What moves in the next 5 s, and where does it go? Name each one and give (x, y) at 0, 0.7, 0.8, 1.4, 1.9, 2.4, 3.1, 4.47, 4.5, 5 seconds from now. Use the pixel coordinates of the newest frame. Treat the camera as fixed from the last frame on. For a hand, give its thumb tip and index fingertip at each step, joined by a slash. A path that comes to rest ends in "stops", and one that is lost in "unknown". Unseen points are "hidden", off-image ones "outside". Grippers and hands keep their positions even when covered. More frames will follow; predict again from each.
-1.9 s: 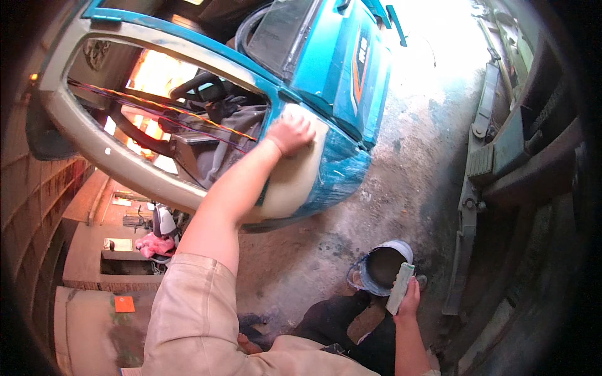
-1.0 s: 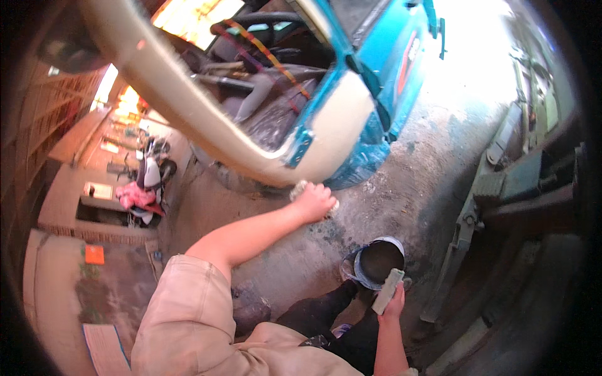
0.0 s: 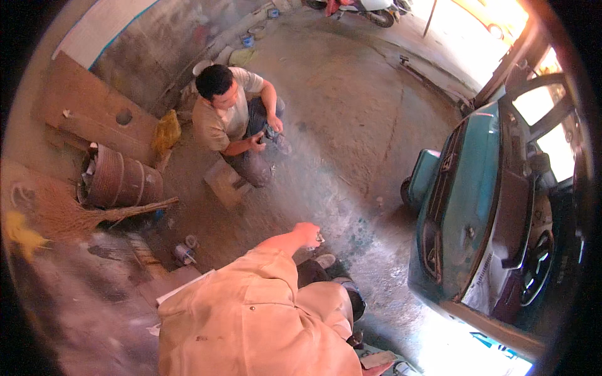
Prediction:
crumpled grey rag: (318, 239) (322, 235) (329, 237) hidden hidden hidden (306, 232) (334, 311) (333, 309) (338, 300)
rectangular sanding block: (377, 360) hidden hidden hidden hidden hidden (347, 370) (342, 332) (340, 329) (337, 303)
left hand: (316, 244)/(314, 235) (323, 239)/(318, 232) (328, 241)/(324, 233) (311, 239)/(305, 232) (317, 239)/(312, 233) (314, 238)/(309, 232) (320, 228)/(314, 223) (341, 317)/(341, 308) (339, 316)/(339, 306) (338, 305)/(340, 295)
right hand: (387, 344)/(382, 338) (389, 340)/(383, 335) (389, 341)/(383, 336) (388, 342)/(382, 336) (386, 344)/(380, 338) (384, 345)/(378, 339) outside/(354, 369) (353, 337)/(350, 324) (350, 334)/(348, 322) (340, 300)/(338, 305)

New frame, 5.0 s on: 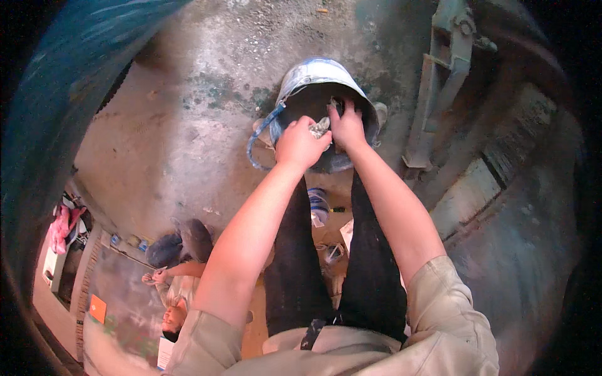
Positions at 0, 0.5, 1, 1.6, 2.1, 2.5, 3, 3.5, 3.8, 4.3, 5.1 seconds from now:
crumpled grey rag: (320, 129) (320, 105) hidden hidden hidden hidden (344, 142) hidden hidden hidden hidden
rectangular sanding block: (337, 106) (332, 120) (327, 134) (328, 134) (328, 133) (337, 153) (397, 179) (413, 180) (417, 176) (379, 164) hidden
left hand: (329, 133)/(309, 124) (335, 104)/(316, 101) (321, 90)/(309, 82) (328, 109)/(310, 103) (322, 106)/(310, 97) (334, 130)/(327, 126) (342, 160)/(331, 141) unknown
right hand: (328, 106)/(344, 97) (329, 102)/(319, 104) (337, 114)/(322, 120) (321, 104)/(319, 106) (338, 112)/(323, 117) (352, 134)/(336, 135) (421, 160)/(396, 154) (439, 166)/(416, 153) (443, 159)/(418, 149) (398, 136)/(380, 124) unknown

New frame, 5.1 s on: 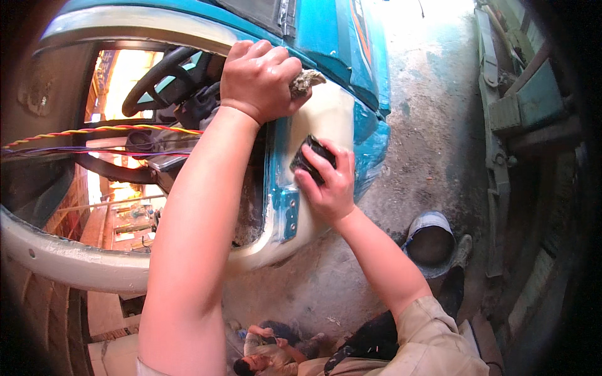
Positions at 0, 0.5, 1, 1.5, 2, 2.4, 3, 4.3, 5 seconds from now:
crumpled grey rag: (304, 83) (308, 79) (307, 75) (313, 73) (311, 73) (313, 71) (314, 72) (287, 72) (291, 73)
rectangular sanding block: (313, 159) (316, 150) (311, 159) (315, 161) (314, 147) (312, 154) (322, 103) (304, 90) (316, 96)
left hand: (307, 82)/(291, 74) (307, 80)/(290, 71) (307, 76)/(291, 68) (308, 73)/(293, 64) (311, 74)/(295, 65) (311, 72)/(296, 66) (311, 72)/(295, 67) (295, 72)/(283, 65) (299, 73)/(285, 67)
right hand: (300, 169)/(307, 145) (296, 154)/(306, 134) (296, 161)/(306, 139) (296, 166)/(305, 145) (296, 152)/(304, 130) (296, 160)/(303, 139) (302, 113)/(310, 96) (291, 100)/(302, 85) (308, 96)/(321, 83)

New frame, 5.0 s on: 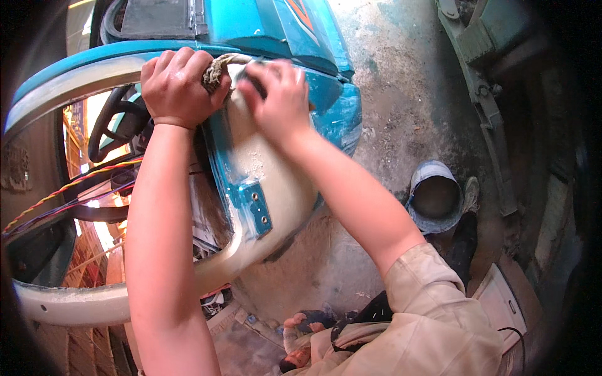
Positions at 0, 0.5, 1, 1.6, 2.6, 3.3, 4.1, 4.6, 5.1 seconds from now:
crumpled grey rag: (215, 71) (223, 67) (222, 69) (222, 67) (223, 62) (217, 67) (221, 66) (225, 64) (218, 67)
rectangular sanding block: (254, 83) (268, 63) (260, 82) (257, 137) (282, 74) (283, 108) (288, 125) (294, 116) (305, 90)
right hand: (246, 86)/(255, 68) (255, 72)/(266, 53) (250, 96)/(259, 74) (243, 142)/(250, 118) (265, 90)/(274, 71) (274, 107)/(283, 86) (275, 129)/(282, 108) (282, 123)/(292, 103) (291, 106)/(302, 90)

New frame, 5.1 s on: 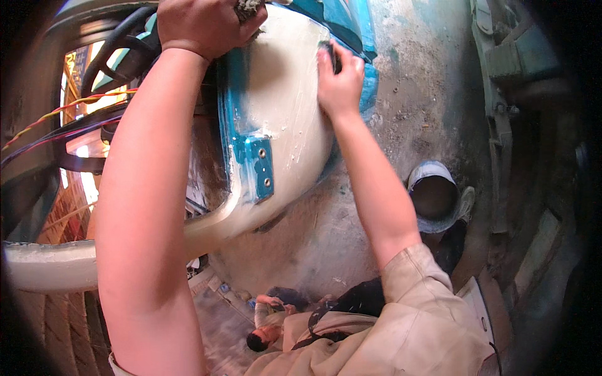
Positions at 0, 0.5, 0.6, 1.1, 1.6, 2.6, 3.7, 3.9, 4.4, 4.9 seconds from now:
rectangular sanding block: (330, 57) (335, 67) (321, 107) (312, 144) (314, 153) (338, 100) (318, 172) (336, 111) (332, 71) (320, 80)
left hand: (251, 10)/(235, 6) (252, 5)/outside (247, 10)/(233, 0) (245, 9)/outside (243, 9)/(231, 1) (247, 5)/outside (242, 11)/(229, 7) stops
right hand: (311, 70)/(326, 56) (316, 76)/(331, 62) (304, 113)/(320, 93) (299, 147)/(316, 122) (302, 152)/(318, 128) (322, 112)/(339, 94) (306, 171)/(322, 150) (324, 116)/(339, 98) (319, 85)/(332, 68) (309, 100)/(323, 79)

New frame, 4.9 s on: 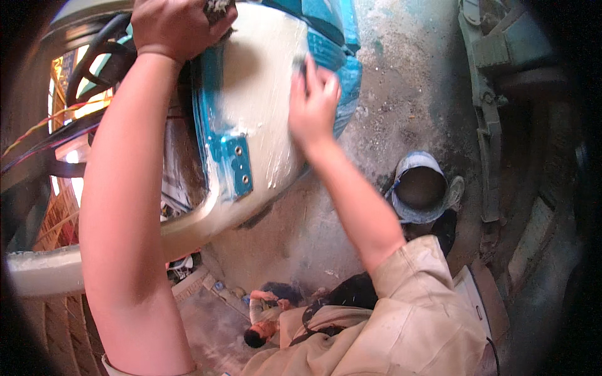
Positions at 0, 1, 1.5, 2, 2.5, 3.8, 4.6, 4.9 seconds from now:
crumpled grey rag: (218, 9) (223, 8) (230, 11) (242, 141) (253, 43) (278, 95) (250, 115) (243, 187)
rectangular sanding block: (302, 71) (286, 156) (349, 159) (386, 191) (416, 211) (421, 231) (413, 230) (413, 232)
left hand: (223, 6)/(209, 0) (223, 6)/(209, 2) (234, 14)/outside (281, 149)/(272, 143) (280, 48)/(272, 47) (317, 91)/(307, 89) (282, 117)/(277, 119) (280, 191)/(269, 184)
right hand: (290, 93)/(305, 70) (273, 150)/(283, 123) (345, 167)/(350, 141) (381, 201)/(382, 176) (412, 219)/(413, 201) (418, 236)/(420, 220) (409, 236)/(410, 220) (410, 237)/(411, 221)

